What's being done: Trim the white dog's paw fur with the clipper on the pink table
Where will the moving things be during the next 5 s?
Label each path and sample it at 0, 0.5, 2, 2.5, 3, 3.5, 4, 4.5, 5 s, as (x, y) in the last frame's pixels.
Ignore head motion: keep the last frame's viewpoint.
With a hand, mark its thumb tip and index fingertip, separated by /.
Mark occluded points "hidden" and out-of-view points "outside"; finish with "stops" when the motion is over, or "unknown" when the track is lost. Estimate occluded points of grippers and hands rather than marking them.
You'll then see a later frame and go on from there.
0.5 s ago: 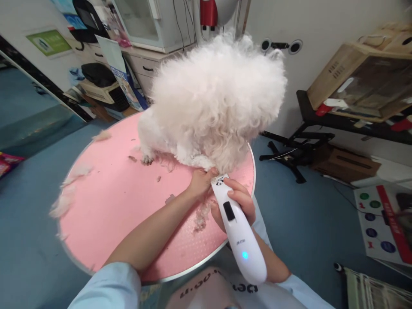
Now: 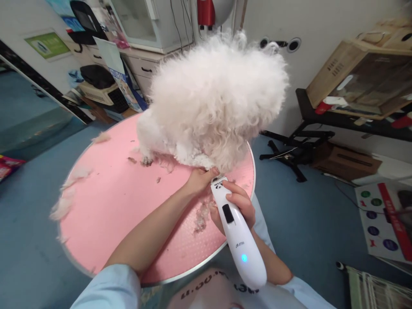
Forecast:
white and black electric clipper: (236, 230) (249, 196) (231, 176) (224, 165) (223, 158) (228, 171) (239, 183) (233, 167) (235, 164)
fluffy white dog: (211, 103) (212, 105) hidden (190, 103) (199, 95) (206, 94) stops
right hand: (211, 211)/(228, 199) (246, 194)/(234, 190) (224, 179)/(218, 179) (216, 163)/(211, 168) (210, 162)/(211, 166) (210, 175)/(214, 167) (216, 192)/(220, 176) (217, 173)/(220, 171) (217, 168)/(219, 171)

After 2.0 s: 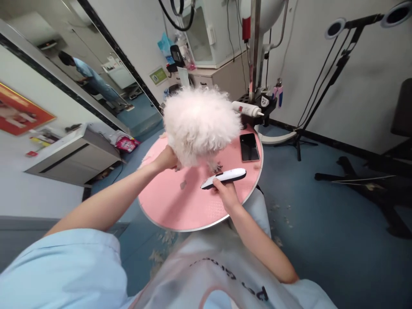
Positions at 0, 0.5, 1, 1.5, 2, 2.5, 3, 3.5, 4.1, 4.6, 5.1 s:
white and black electric clipper: (224, 179) (221, 168) (218, 162) (219, 173) (223, 185) (227, 172) (229, 170) (223, 172) (224, 173) (227, 170) (220, 172)
fluffy white dog: hidden (200, 118) (210, 112) (219, 109) (221, 109) (221, 109) (220, 110) (218, 109) (219, 108) (218, 107) (215, 106)
right hand: (213, 178)/(214, 178) (212, 164)/(212, 168) (204, 162)/(209, 166) (203, 172)/(210, 167) (205, 186)/(210, 175) (212, 173)/(218, 172) (213, 168)/(217, 172) (213, 168)/(218, 171) (213, 168)/(218, 170) (213, 172)/(218, 169) (214, 171)/(216, 172)

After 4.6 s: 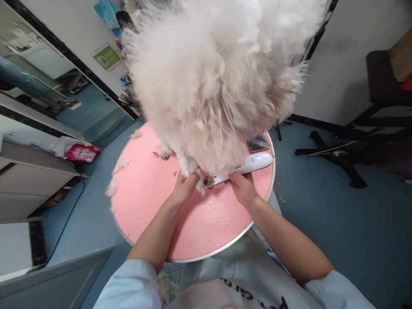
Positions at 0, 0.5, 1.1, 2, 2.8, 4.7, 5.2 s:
white and black electric clipper: (243, 167) (235, 172) (250, 170) (240, 168) (237, 168) (244, 175) (214, 198)
fluffy white dog: (218, 82) (216, 79) (221, 82) (228, 82) (221, 87) (225, 97) (221, 93)
left hand: (199, 175)/(202, 177) (199, 175)/(202, 177) (199, 173)/(200, 174) (199, 174)/(199, 178) (201, 171)/(198, 182) (200, 173)/(202, 176) (209, 165)/(205, 173)
right hand: (226, 174)/(230, 168) (228, 172)/(229, 172) (236, 176)/(237, 172) (217, 179)/(219, 172) (225, 177)/(225, 163) (218, 179)/(223, 176) (207, 214)/(203, 197)

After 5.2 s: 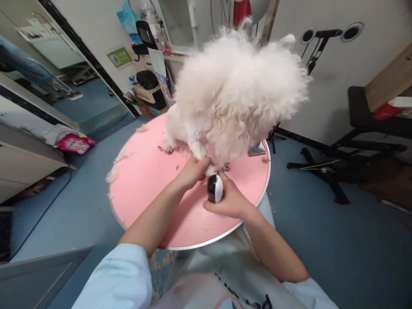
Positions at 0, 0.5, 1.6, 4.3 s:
white and black electric clipper: (215, 188) (245, 179) (248, 185) (235, 208)
fluffy white dog: (232, 99) (225, 104) (220, 111) (163, 97)
left hand: (214, 159)/(209, 166) (213, 234)/(221, 232) (219, 156)/(219, 152) (222, 155)/(226, 156)
right hand: (208, 201)/(206, 187) (226, 190)/(225, 178) (250, 180)/(242, 177) (210, 195)/(227, 182)

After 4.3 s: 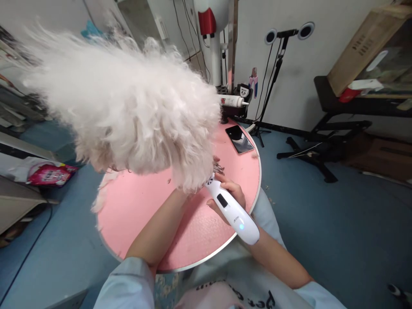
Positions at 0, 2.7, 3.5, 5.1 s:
white and black electric clipper: (232, 211) (250, 238) (232, 232) (255, 187)
fluffy white dog: (138, 112) (162, 110) (189, 112) (198, 121)
left hand: (211, 160)/(215, 160) (217, 167)/(215, 171) (223, 163)/(221, 170) (220, 164)/(213, 170)
right hand: (206, 204)/(220, 187) (217, 230)/(239, 207) (218, 211)/(219, 210) (252, 183)/(245, 176)

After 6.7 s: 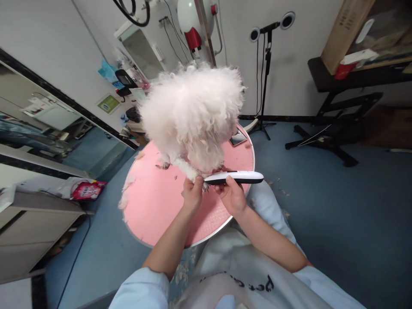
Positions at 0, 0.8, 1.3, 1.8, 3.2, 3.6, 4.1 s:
white and black electric clipper: (234, 178) (233, 177) (232, 176) (244, 182) (211, 172) (208, 215) (193, 237)
fluffy white dog: (192, 118) (194, 117) (200, 119) (198, 118) (180, 132) hidden hidden
left hand: (201, 174)/(202, 180) (198, 174)/(202, 180) (203, 171)/(205, 182) (196, 172)/(197, 178) (193, 161)/(201, 166) unknown

